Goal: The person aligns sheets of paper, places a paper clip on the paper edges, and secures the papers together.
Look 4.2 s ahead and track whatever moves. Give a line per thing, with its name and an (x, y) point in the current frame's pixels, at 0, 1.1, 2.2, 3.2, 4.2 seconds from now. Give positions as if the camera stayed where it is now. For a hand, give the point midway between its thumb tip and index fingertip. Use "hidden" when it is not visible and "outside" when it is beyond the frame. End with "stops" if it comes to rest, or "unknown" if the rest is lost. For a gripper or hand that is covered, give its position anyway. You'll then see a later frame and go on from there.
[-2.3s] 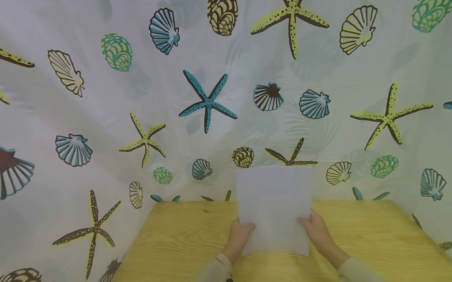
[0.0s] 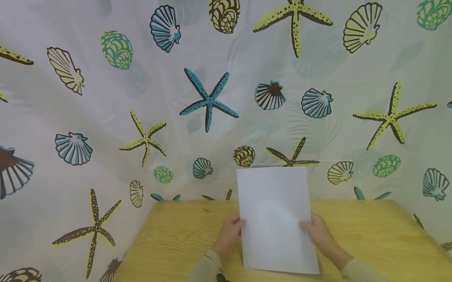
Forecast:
left hand: (246, 215) (238, 219) (219, 229) (212, 222) (212, 219)

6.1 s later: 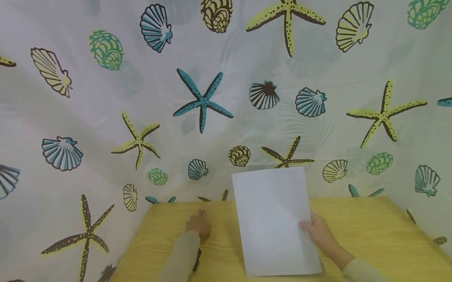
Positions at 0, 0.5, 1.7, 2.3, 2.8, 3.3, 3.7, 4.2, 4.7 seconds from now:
left hand: (208, 213) (209, 211) (209, 216) (207, 216) (208, 218) (208, 219) (209, 222) stops

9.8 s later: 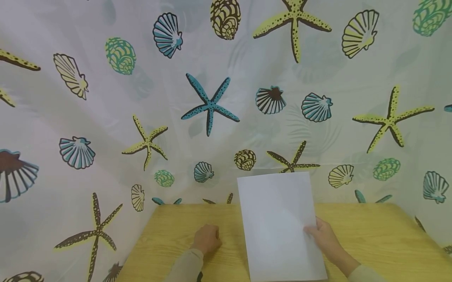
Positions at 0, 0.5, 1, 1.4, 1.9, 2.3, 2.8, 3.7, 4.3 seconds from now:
small paper clip: hidden hidden (220, 226) (221, 228) (221, 227) (221, 221) (224, 212) (228, 199) (233, 188)
left hand: (220, 236) (221, 234) (222, 234) (224, 232) (223, 228) (223, 222) (226, 213) (230, 196) (236, 186)

